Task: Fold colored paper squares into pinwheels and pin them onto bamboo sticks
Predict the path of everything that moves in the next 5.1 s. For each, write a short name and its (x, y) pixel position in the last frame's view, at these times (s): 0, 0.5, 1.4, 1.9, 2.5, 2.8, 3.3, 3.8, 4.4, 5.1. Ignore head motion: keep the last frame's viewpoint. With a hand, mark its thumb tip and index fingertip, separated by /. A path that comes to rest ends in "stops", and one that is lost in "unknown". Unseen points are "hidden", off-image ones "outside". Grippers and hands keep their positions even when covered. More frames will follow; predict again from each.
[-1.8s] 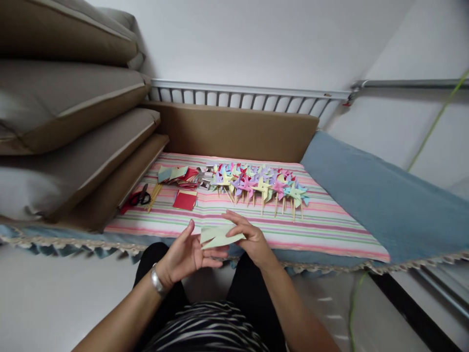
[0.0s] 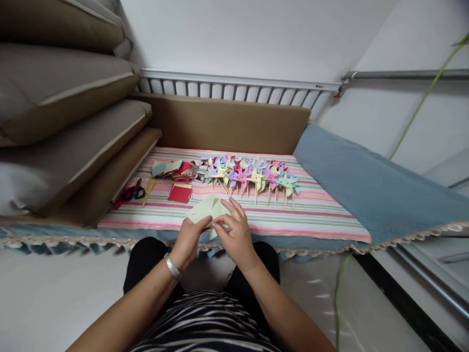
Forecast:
light green paper pinwheel: (209, 214) (211, 213) (210, 221) (212, 225) (205, 221) (206, 221) (208, 222) (207, 223) (209, 227) (218, 230)
left hand: (213, 216)/(215, 208) (212, 216)/(216, 212) (211, 222)/(212, 216) (212, 226)/(213, 219) (207, 221)/(207, 217) (208, 223)/(208, 220) (212, 227)/(212, 225) (213, 227)/(213, 223) (209, 231)/(212, 228) (212, 225)/(213, 224)
right hand: (216, 222)/(214, 223) (217, 218)/(217, 219) (217, 219)/(223, 201) (213, 223)/(216, 204) (226, 233)/(217, 231) (219, 233)/(215, 234) (216, 227)/(214, 228) (215, 227)/(214, 227) (218, 224)/(221, 210) (218, 228)/(215, 208)

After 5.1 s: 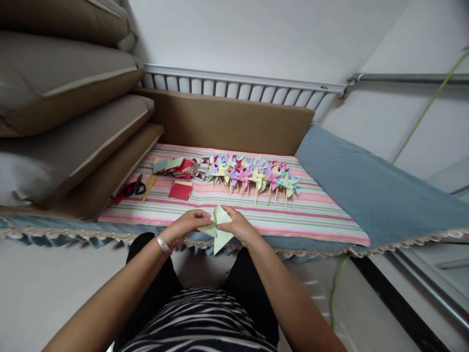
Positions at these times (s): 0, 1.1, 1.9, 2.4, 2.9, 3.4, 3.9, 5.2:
light green paper pinwheel: (218, 228) (209, 220) (211, 223) (209, 224) (210, 224) (213, 229) (218, 234) (206, 219)
right hand: (218, 226)/(215, 206) (230, 232)/(221, 225) (217, 225)/(216, 225) (217, 226)/(216, 226) (218, 225)/(216, 226) (220, 221)/(221, 204) (220, 230)/(212, 219) (222, 236)/(212, 224)

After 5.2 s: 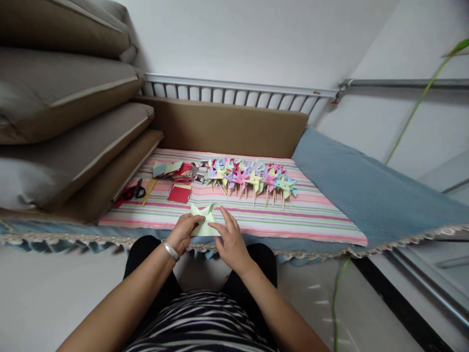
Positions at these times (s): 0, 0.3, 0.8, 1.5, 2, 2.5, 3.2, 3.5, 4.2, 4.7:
light green paper pinwheel: (204, 220) (203, 219) (205, 221) (211, 222) (212, 222) (211, 222) (210, 221) (205, 220) (170, 170) (162, 169)
left hand: (207, 217)/(205, 217) (206, 218)/(205, 218) (208, 221)/(207, 220) (214, 224)/(213, 223) (215, 225)/(215, 223) (216, 225)/(214, 224) (212, 223)/(211, 224) (207, 220)/(208, 220) (171, 169)/(170, 170) (163, 170)/(162, 170)
right hand: (220, 237)/(210, 225) (219, 231)/(215, 229) (217, 230)/(215, 230) (218, 225)/(215, 226) (218, 223)/(216, 225) (217, 224)/(216, 224) (211, 223)/(212, 222) (206, 220)/(206, 221) (203, 186)/(201, 187) (198, 179)/(202, 178)

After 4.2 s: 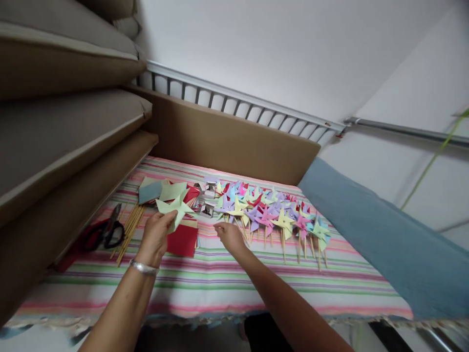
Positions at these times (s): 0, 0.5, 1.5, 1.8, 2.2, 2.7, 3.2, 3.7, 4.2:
light green paper pinwheel: (177, 208) (161, 202) (175, 203) (177, 202) (188, 204) (196, 207) (193, 211) (209, 214) (209, 215)
small metal pin: hidden hidden hidden (207, 230) (204, 235) (207, 234) (210, 233) (215, 217) (213, 219)
left hand: (179, 208)/(176, 208) (163, 205)/(161, 202) (177, 204)/(174, 199) (179, 204)/(177, 202) (190, 205)/(188, 205) (199, 209)/(195, 209) (196, 210)/(194, 210) (214, 215)/(210, 213) (214, 216)/(212, 214)
right hand: (217, 228)/(213, 227) (205, 210)/(209, 208) (206, 207)/(207, 208) (211, 222)/(212, 224) (205, 233)/(206, 234) (208, 233)/(206, 238) (214, 233)/(210, 234) (217, 218)/(214, 218) (214, 219)/(213, 219)

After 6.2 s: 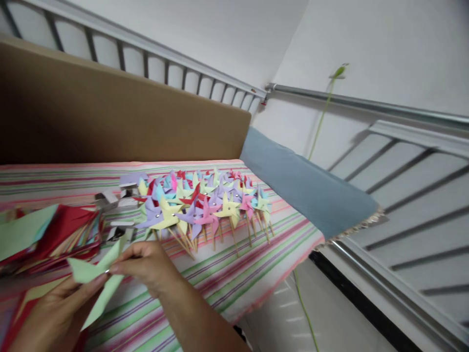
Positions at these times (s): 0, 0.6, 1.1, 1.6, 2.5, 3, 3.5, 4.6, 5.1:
light green paper pinwheel: (103, 276) (101, 276) (101, 275) (101, 274) outside hidden hidden (100, 277) outside
bamboo stick: hidden hidden hidden hidden hidden hidden hidden (136, 248) (123, 295)

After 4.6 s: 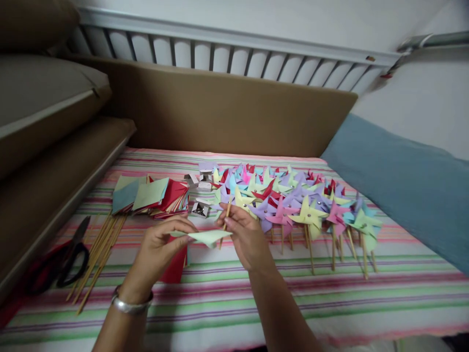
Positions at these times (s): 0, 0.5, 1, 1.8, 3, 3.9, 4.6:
light green paper pinwheel: (205, 237) (140, 221) (130, 223) (125, 222) (205, 244) (205, 240) (204, 239)
red paper square: (176, 267) (176, 267) (182, 246) (167, 246) (143, 248) stops
bamboo stick: (225, 224) (206, 255) (207, 266) (204, 259) (209, 235) (202, 233) (201, 231)
left hand: (193, 235)/(193, 235) (139, 226)/(130, 217) (128, 229)/(120, 220) (123, 228)/(117, 220) (200, 242)/(200, 243) (198, 234)/(199, 234) (196, 234)/(198, 236)
right hand: (224, 219)/(223, 208) (218, 261)/(204, 268) (202, 243)/(204, 239) (191, 242)/(196, 240) (207, 230)/(203, 230) (204, 236)/(203, 232) (204, 237)/(202, 233)

